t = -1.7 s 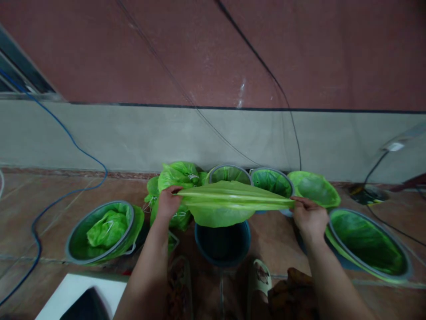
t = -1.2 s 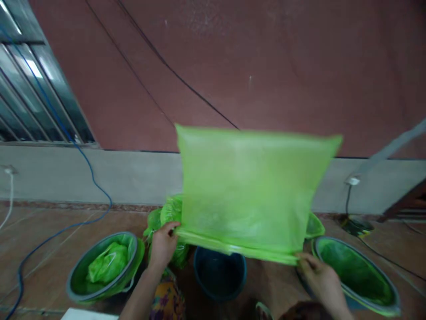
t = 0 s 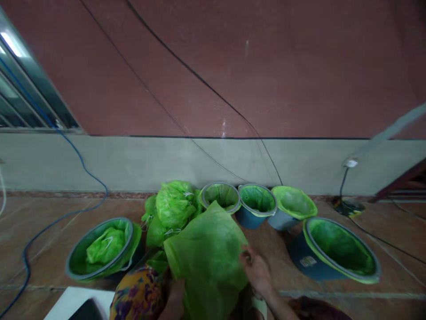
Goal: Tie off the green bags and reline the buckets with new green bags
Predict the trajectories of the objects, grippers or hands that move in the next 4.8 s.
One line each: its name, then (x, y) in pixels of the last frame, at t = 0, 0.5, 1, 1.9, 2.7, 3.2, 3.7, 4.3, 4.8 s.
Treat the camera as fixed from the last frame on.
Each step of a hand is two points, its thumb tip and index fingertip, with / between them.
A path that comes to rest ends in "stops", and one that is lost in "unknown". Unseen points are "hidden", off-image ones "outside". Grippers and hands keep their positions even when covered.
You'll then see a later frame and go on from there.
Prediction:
green plastic bag: (210, 258) (212, 257) (214, 241) (235, 313) (228, 306) (224, 304) (233, 310) (234, 298) (229, 286)
right hand: (241, 256)/(239, 249) (237, 229)/(236, 230) (273, 215)/(268, 200) outside (241, 296)/(246, 269) (266, 287)/(271, 262) (288, 299)/(287, 281) (313, 298)/(305, 270) (301, 297)/(289, 273)

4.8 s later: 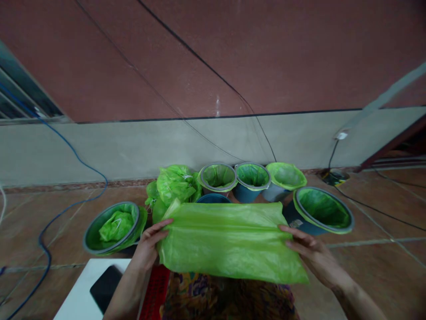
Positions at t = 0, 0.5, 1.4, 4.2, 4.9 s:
green plastic bag: (228, 240) (229, 226) (202, 215) (217, 222) (219, 220)
left hand: (170, 232)/(172, 221) (169, 221)/(173, 217) (197, 205)/(197, 204) (187, 223)/(189, 217) (211, 207)/(213, 206)
right hand: (286, 241)/(277, 227) (284, 225)/(280, 225) (226, 215)/(221, 212) (234, 199)/(233, 199) (230, 197)/(229, 198)

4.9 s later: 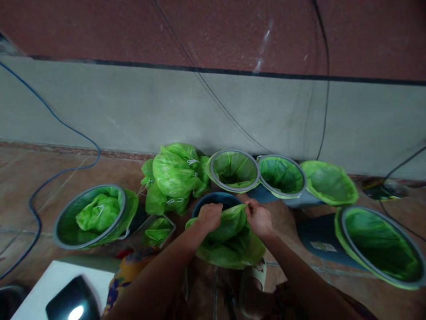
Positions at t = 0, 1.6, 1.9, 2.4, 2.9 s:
left hand: (219, 216)/(221, 213) (213, 207)/(216, 207) (217, 208)/(217, 208) (222, 212)/(220, 211) (225, 206)/(217, 214)

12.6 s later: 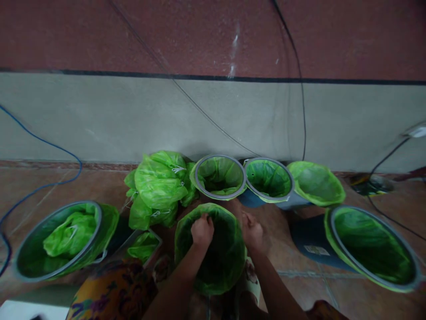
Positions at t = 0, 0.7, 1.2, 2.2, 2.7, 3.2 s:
left hand: (210, 220)/(210, 219) (207, 211)/(210, 209) (218, 205)/(216, 205) (217, 211)/(220, 202) (200, 197)/(198, 197) (199, 209)/(204, 208)
right hand: (244, 216)/(240, 213) (230, 220)/(226, 215) (232, 215)/(228, 218) (235, 227)/(233, 220) unknown

